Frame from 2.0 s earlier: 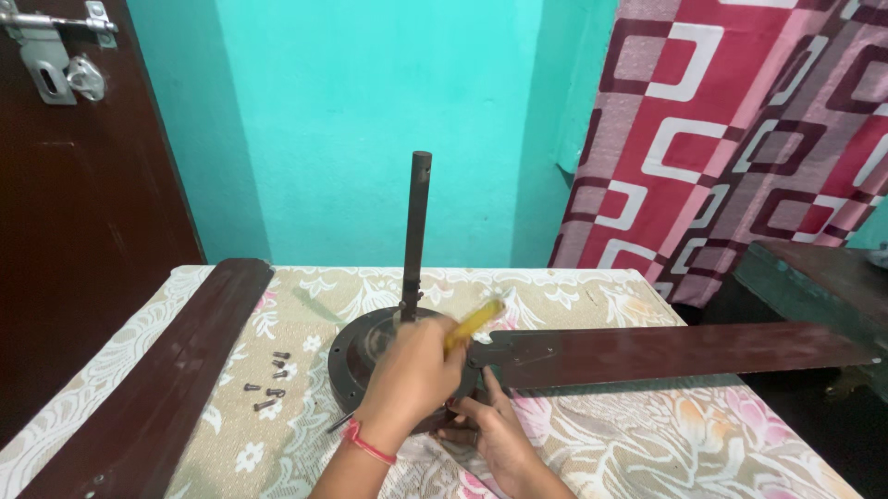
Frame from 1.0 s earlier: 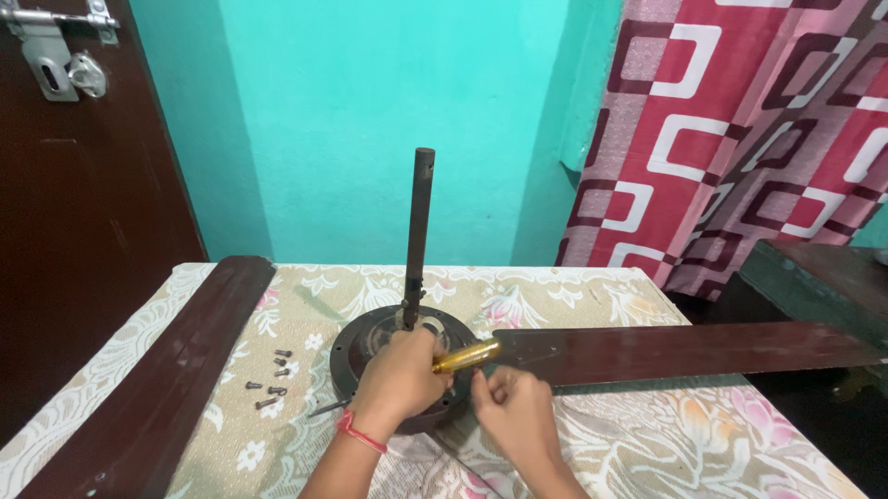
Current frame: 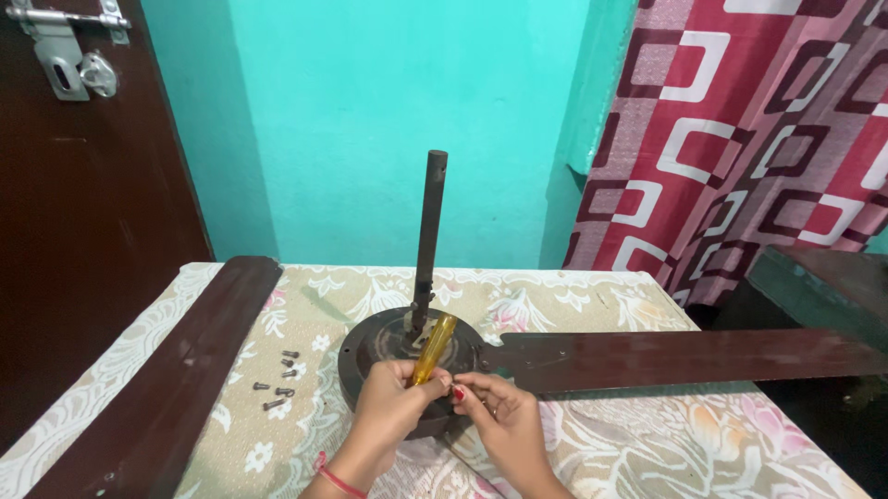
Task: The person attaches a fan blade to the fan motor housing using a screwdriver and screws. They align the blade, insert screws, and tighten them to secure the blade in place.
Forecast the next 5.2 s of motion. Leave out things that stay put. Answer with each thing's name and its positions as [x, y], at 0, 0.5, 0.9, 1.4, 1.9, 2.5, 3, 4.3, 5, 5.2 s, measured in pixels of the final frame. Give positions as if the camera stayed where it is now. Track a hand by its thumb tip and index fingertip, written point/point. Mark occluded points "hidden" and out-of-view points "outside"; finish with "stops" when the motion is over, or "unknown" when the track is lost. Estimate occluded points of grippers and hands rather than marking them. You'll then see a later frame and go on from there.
yellow-handled screwdriver: [425, 367] [423, 368] [384, 341] [260, 373] [234, 373] [241, 370] [277, 334] [511, 282] [517, 276] [515, 275]
small dark screw: [448, 387] [444, 386] [372, 394] [293, 401] hidden hidden [314, 391] stops
small metal washer: [454, 390] [449, 389] [458, 387] [438, 388] [247, 393] [249, 381] hidden [310, 395] stops
left hand: [444, 379]/[447, 383] [442, 379]/[446, 385] [403, 346]/[402, 356] [275, 383]/[263, 389] [238, 383]/[232, 376] [243, 379]/[238, 371] [292, 336]/[277, 325] [531, 281]/[518, 215] [534, 284]/[527, 214] [522, 277]/[524, 205]
right hand: [460, 394]/[454, 377] [455, 396]/[449, 379] [468, 396]/[464, 377] [454, 400]/[444, 383] [265, 396]/[255, 391] [268, 384]/[262, 375] [484, 384]/[494, 356] [528, 363]/[520, 357] [538, 363]/[532, 355] [538, 365]/[532, 357]

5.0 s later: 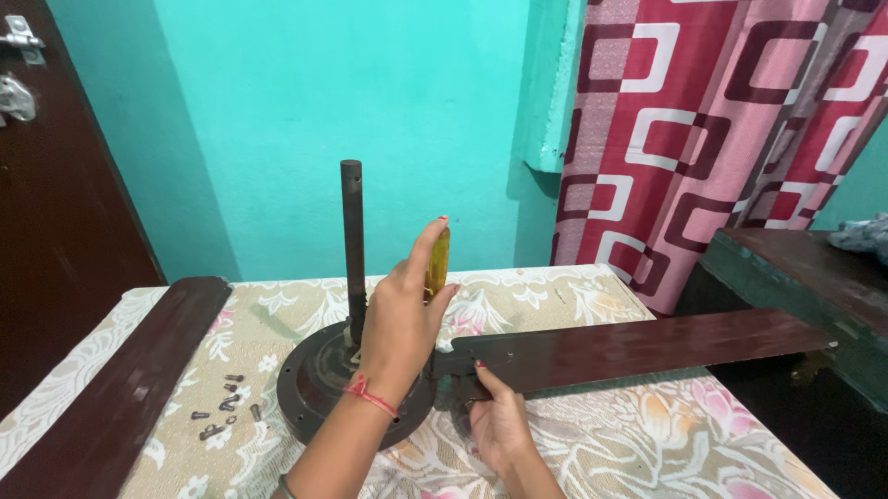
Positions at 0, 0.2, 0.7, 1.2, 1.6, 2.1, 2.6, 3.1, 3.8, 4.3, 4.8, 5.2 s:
yellow-handled screwdriver: [436, 281] [435, 280] [433, 279] [427, 282] [433, 282] [433, 278] [432, 277] [430, 278] [437, 281] [441, 262] stops
left hand: [456, 288]/[439, 217] [445, 281]/[437, 209] [446, 286]/[439, 216] [438, 286]/[427, 211] [442, 287]/[435, 212] [448, 288]/[441, 210] [448, 268]/[439, 209] [442, 244]/[432, 219] [453, 242]/[441, 226] [460, 234]/[452, 225] [458, 235]/[442, 223] [458, 243]/[445, 226]

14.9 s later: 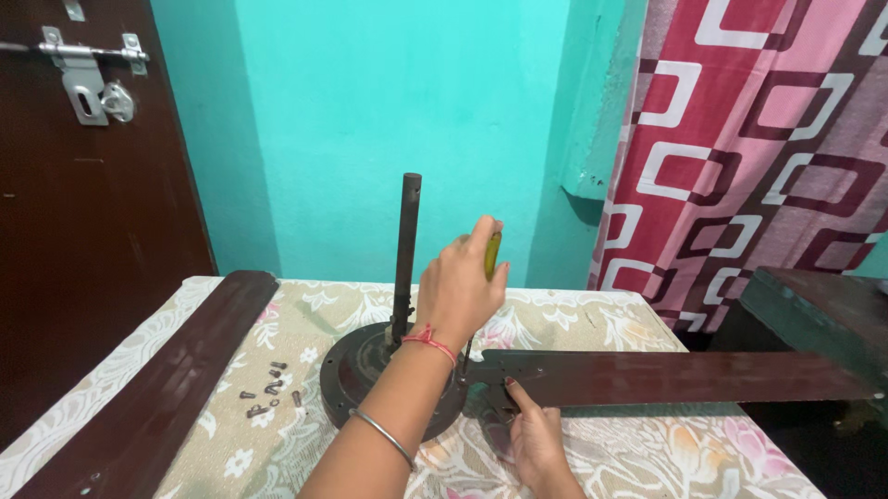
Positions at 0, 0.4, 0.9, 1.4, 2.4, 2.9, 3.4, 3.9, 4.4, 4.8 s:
left hand: [505, 266]/[495, 230] [503, 272]/[495, 226] [500, 272]/[501, 229] [511, 269]/[502, 230] [506, 270]/[508, 226] [498, 267]/[498, 226] [511, 273]/[506, 230] [501, 273]/[498, 226] [480, 272]/[476, 222] [490, 276]/[477, 222]

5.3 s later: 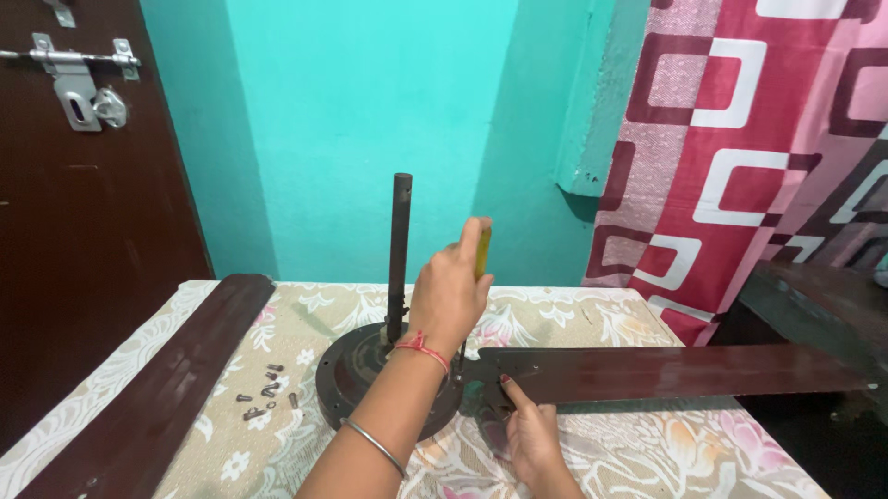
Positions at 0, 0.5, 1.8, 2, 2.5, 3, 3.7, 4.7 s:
yellow-handled screwdriver: [480, 269] [490, 269] [472, 280] [470, 283] [488, 290] [483, 276] [464, 352] [255, 355]
left hand: [489, 277]/[484, 222] [489, 278]/[494, 222] [483, 289]/[477, 217] [486, 288]/[484, 222] [504, 296]/[486, 243] [503, 270]/[482, 249] [464, 357]/[461, 354] [264, 369]/[262, 368]
right hand: [507, 382]/[515, 370] [507, 379]/[511, 373] [464, 394]/[469, 368] [464, 394]/[469, 367] [465, 395]/[468, 365] [466, 396]/[465, 376] [468, 396]/[471, 370] [338, 436]/[337, 386]

